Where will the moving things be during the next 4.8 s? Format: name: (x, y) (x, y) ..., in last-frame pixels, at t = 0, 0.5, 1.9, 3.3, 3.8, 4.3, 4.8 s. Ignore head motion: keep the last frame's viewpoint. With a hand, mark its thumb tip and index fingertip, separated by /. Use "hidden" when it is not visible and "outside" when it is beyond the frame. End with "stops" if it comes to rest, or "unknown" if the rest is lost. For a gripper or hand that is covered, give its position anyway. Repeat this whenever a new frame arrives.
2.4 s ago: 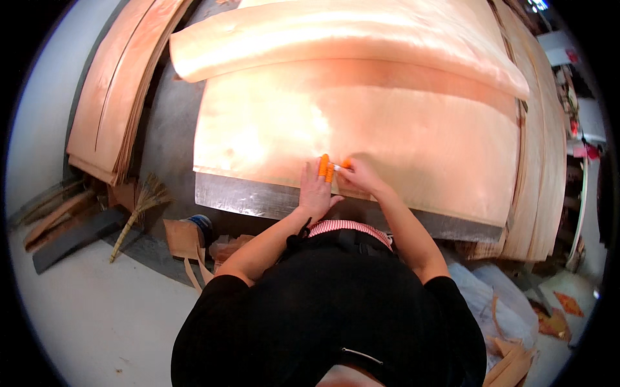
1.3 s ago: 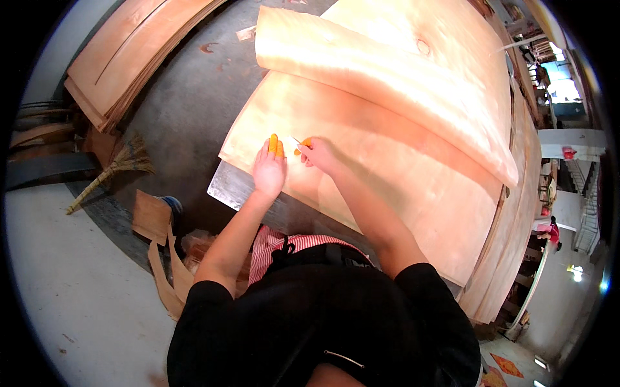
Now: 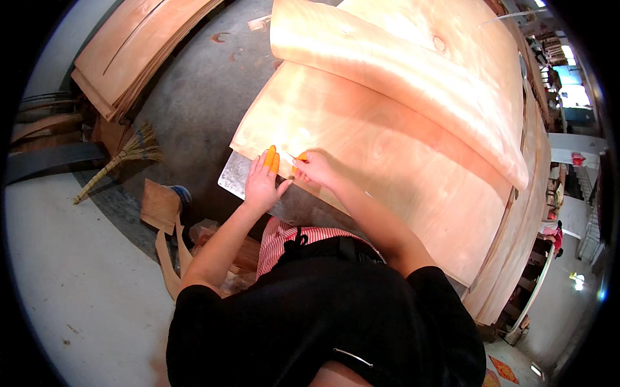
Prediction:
long white tape strip: (519, 14) (519, 14) hidden hidden hidden (527, 48) (532, 36)
left hand: (289, 182)/(276, 155) (297, 190)/(289, 159) (283, 178)/(281, 153) (294, 183)/(296, 162) (294, 185)/(297, 164) (300, 185)/(304, 165) (299, 188)/(300, 168)

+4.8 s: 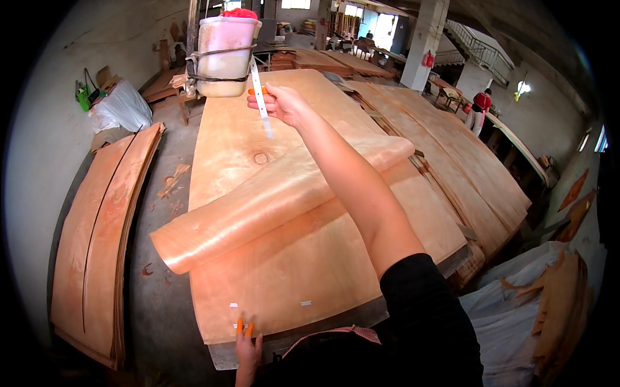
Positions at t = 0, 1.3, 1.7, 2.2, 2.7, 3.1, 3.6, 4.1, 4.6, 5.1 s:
long white tape strip: (261, 101) (274, 119) (269, 117) (298, 125) (330, 186) (403, 214) (423, 261) (434, 265) (379, 290) (367, 296)
left hand: (262, 336)/(251, 325) (259, 331)/(249, 319) (258, 333)/(247, 322) (259, 332)/(248, 321) (262, 332)/(252, 319) (269, 333)/(260, 320) (284, 330)/(279, 316) (321, 324)/(315, 310) (352, 322)/(346, 305) (370, 314)/(368, 296)
right hand: (269, 83)/(252, 92) (263, 59)/(258, 63) (267, 66)/(267, 70) (306, 79)/(301, 80) (356, 149)/(349, 146) (417, 187)/(410, 191) (434, 222)/(429, 230) (433, 261)/(428, 263) (381, 288)/(379, 290) (365, 293)/(368, 293)

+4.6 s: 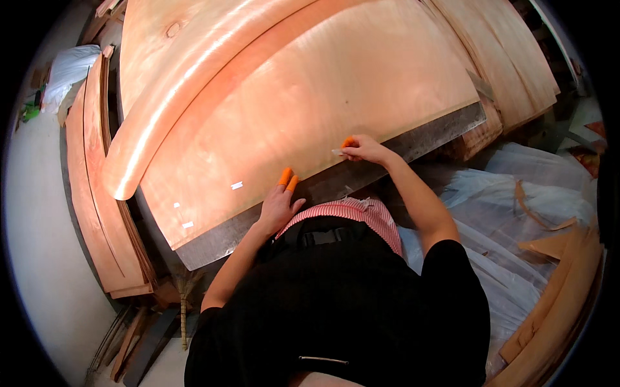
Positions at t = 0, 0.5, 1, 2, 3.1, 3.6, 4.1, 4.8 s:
long white tape strip: (341, 153) (329, 159) (326, 157) (345, 134) (344, 89) (423, 121) (436, 107) (436, 108)
left hand: (302, 200)/(294, 177) (327, 188)/(324, 163) (324, 188)/(321, 163) (334, 186)/(329, 161) (310, 150)/(296, 129) (309, 148)/(294, 137) (307, 134)/(296, 123) (438, 133)/(436, 112)
right hand: (343, 151)/(343, 152) (326, 154)/(331, 154) (326, 155)/(330, 155) (350, 128)/(352, 127) (351, 90)/(351, 94) (426, 123)/(422, 125) (443, 108)/(441, 111) (435, 111)/(435, 111)

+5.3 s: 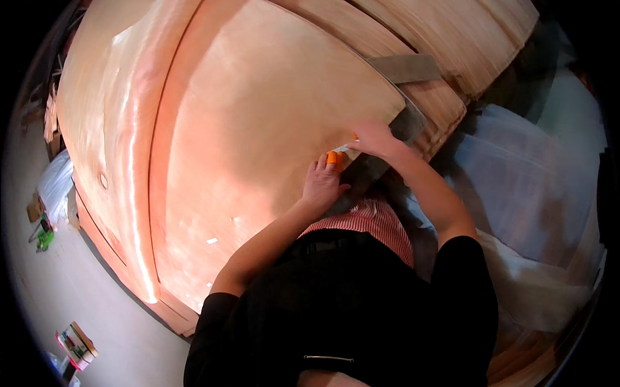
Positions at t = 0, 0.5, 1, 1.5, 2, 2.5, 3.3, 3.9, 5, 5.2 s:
long white tape strip: (345, 147) (319, 97) (300, 117) (297, 115) (309, 113) (354, 70) (360, 147) (351, 145) (345, 157) (342, 152)
bundle of curled veneer sheets: (136, 131) (136, 131) (136, 131) (136, 131) (136, 131) (136, 131) (150, 126) (145, 140) stops
left hand: (348, 188)/(338, 162) (345, 184)/(339, 165) (312, 145)/(300, 128) (312, 144)/(288, 124) (316, 144)/(300, 118) (297, 144)/(286, 123) (154, 211)/(132, 209) (172, 224)/(147, 225) (158, 232)/(136, 234) (159, 233)/(140, 236)
right hand: (349, 146)/(357, 140) (328, 97)/(330, 97) (306, 115)/(310, 116) (306, 115)/(311, 117) (315, 111)/(321, 112) (358, 77)/(357, 82) (363, 147)/(355, 149) (353, 145)/(345, 148) (346, 154)/(341, 157) (344, 153)/(339, 155)

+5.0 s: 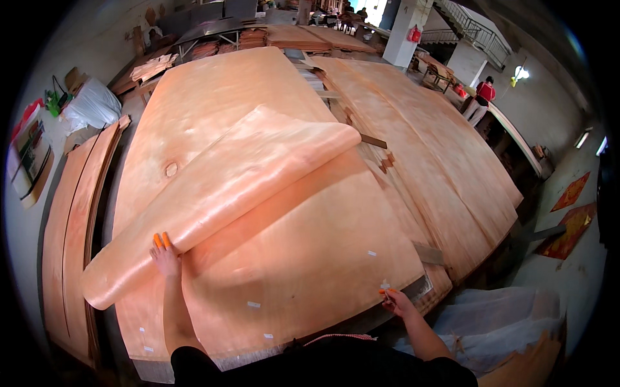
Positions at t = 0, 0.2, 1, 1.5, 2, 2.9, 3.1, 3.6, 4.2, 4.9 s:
long white tape strip: (386, 292) (384, 289) (381, 290) (384, 295) (384, 294) (380, 295) (375, 290) (372, 289) (378, 293) (382, 318)
bundle of curled veneer sheets: (228, 189) (229, 190) (229, 195) (226, 211) (242, 215) (240, 217) (239, 215) (244, 222) (246, 223) (286, 208)
thin wood veneer sheet: (286, 256) (286, 256) (286, 256) (286, 256) (286, 256) (286, 256) (286, 256) (286, 256) (296, 305) (280, 256)
left hand: (178, 256)/(162, 234) (178, 259)/(165, 239) (167, 260)/(152, 250) (156, 269)/(143, 265) (180, 282)/(164, 284) (177, 263)/(172, 266) (172, 256)/(163, 252) (229, 303)/(220, 292) (231, 302)/(223, 291) (220, 255)/(212, 238)
right hand: (388, 290)/(382, 292) (386, 289)/(380, 291) (383, 291)/(377, 293) (385, 292)/(379, 293) (385, 292)/(380, 293) (382, 297)/(376, 298) (377, 293)/(371, 295) (375, 292)/(369, 293) (380, 296)/(375, 297) (387, 319)/(385, 323)

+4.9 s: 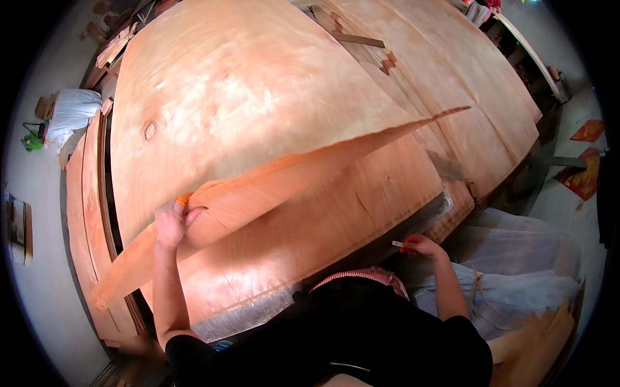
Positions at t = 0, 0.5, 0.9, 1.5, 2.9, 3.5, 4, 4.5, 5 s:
long white tape strip: (399, 244) (390, 231) (385, 223) (388, 222) (357, 205) (356, 204) (358, 204) (359, 202) (385, 178)
bundle of curled veneer sheets: (262, 135) (262, 82) (244, 115) (209, 122) (275, 114) stops
left hand: (203, 208)/(189, 193) (199, 107)/(179, 85) (223, 174)/(210, 156) (214, 177)/(192, 165) (360, 235)/(356, 211) (358, 237)/(352, 212) (360, 224)/(356, 208) stops
right hand: (404, 245)/(402, 249) (394, 231)/(389, 233) (389, 226)/(385, 228) (392, 224)/(387, 227) (362, 204)/(363, 205) (363, 204)/(363, 205) (360, 205)/(362, 208) (363, 200)/(365, 196) (391, 174)/(393, 174)

